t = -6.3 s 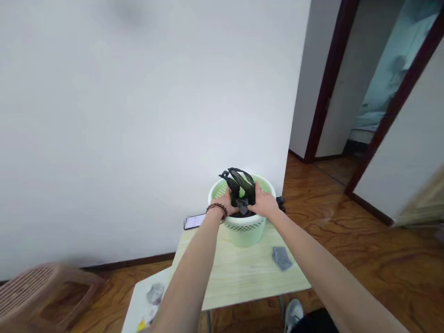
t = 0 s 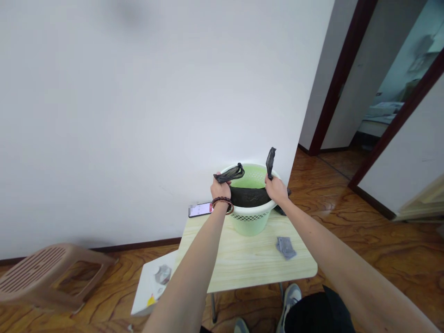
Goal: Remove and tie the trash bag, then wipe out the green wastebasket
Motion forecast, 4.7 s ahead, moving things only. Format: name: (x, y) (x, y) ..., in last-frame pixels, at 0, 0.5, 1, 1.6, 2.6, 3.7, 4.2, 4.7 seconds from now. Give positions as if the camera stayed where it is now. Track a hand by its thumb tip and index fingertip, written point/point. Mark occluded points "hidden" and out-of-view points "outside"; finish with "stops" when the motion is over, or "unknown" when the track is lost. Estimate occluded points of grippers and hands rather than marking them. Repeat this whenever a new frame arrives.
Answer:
black trash bag: (249, 197) (252, 196) (253, 194) (251, 195) (247, 163) (133, 244) (175, 278) (195, 280)
left hand: (221, 176)/(226, 178) (233, 183)/(233, 190) (233, 186)/(234, 184) (235, 183)/(236, 186) (206, 114)/(213, 119) (47, 126)/(40, 143) (113, 213)/(128, 228) (172, 238)/(167, 239)
right hand: (266, 177)/(265, 182) (267, 173)/(267, 182) (274, 160)/(265, 172) (277, 164)/(268, 172) (286, 97)/(276, 111) (167, 99)/(164, 133) unknown

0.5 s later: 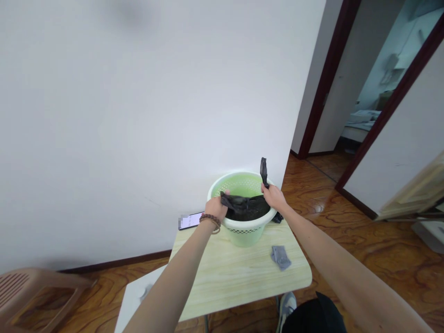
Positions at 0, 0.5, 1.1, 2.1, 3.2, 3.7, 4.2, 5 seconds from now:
black trash bag: (247, 208) (248, 206) (247, 208) (243, 176) (112, 292) (165, 315) (187, 310) (186, 285)
left hand: (227, 195)/(228, 202) (228, 198)/(228, 195) (230, 195)/(230, 198) (199, 125)/(206, 131) outside (88, 244)/(108, 260) (161, 262)/(155, 263) (140, 256)/(151, 257)
right hand: (262, 184)/(262, 192) (269, 171)/(260, 183) (272, 174)/(263, 183) (281, 111)/(272, 125) (157, 120)/(153, 159) unknown

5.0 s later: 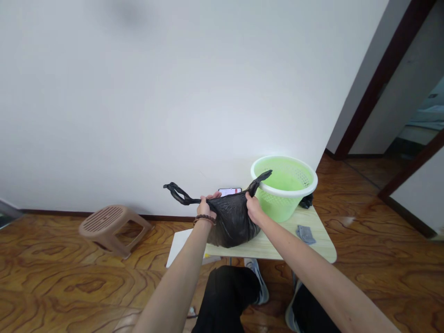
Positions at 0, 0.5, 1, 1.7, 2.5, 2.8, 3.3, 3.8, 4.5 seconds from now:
black trash bag: (232, 221) (230, 224) (229, 223) (226, 225) stops
right hand: (246, 192)/(242, 195) (247, 191)/(246, 194) (249, 187)/(248, 191) (240, 186)/(243, 190) (224, 177)/(223, 179) (222, 172)/(220, 177) (222, 169)/(220, 176) (236, 204)/(239, 203) (239, 217)/(240, 225)

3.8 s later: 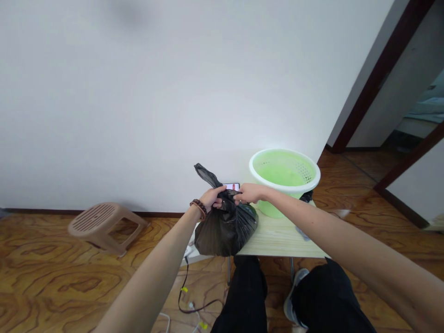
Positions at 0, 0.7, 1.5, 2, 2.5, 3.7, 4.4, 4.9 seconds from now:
left hand: (228, 188)/(227, 193) (228, 199)/(229, 196) (222, 195)/(221, 197) (222, 187)/(220, 187) (204, 205)/(201, 208) (209, 202)/(212, 211) (202, 203)/(210, 207) unknown
right hand: (234, 201)/(238, 200) (238, 216)/(239, 224) (230, 192)/(225, 192) (236, 183)/(236, 188) (255, 206)/(259, 211) (243, 189)/(243, 196) (230, 207)/(227, 206) (234, 198)/(234, 206)

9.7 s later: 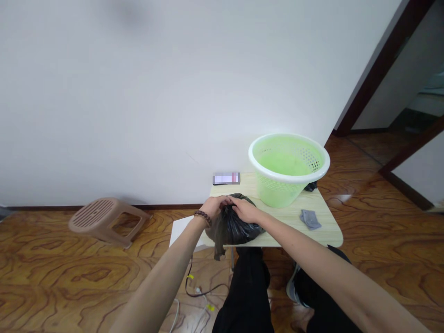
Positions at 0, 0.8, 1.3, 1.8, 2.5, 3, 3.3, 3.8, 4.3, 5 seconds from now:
left hand: (225, 208)/(231, 205) (223, 204)/(222, 205) (223, 203)/(221, 202) unknown
right hand: (235, 207)/(227, 199) (229, 206)/(222, 201) (232, 200)/(230, 199) (234, 196)/(233, 200) (235, 199)/(236, 196) (238, 201)/(235, 200) (231, 201)/(237, 207) (236, 207)/(240, 215) (235, 209)/(236, 209) (233, 195)/(237, 200)

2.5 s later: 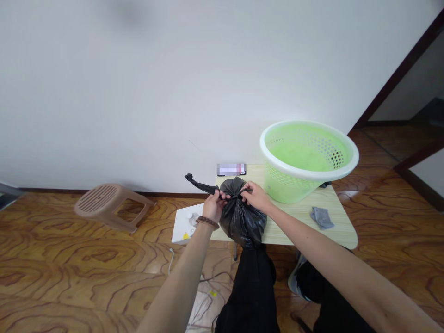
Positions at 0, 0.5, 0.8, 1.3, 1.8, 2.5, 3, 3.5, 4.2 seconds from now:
left hand: (220, 190)/(221, 195) (219, 190)/(221, 195) (220, 188)/(221, 194) (232, 195)/(229, 202) (229, 191)/(230, 195) unknown
right hand: (243, 193)/(243, 191) (246, 196)/(243, 195) (238, 196)/(245, 203) (243, 203)/(248, 210) (243, 205)/(244, 205) (241, 189)/(245, 195) (240, 202)/(239, 199) (243, 200)/(239, 201) (242, 204)/(247, 206)

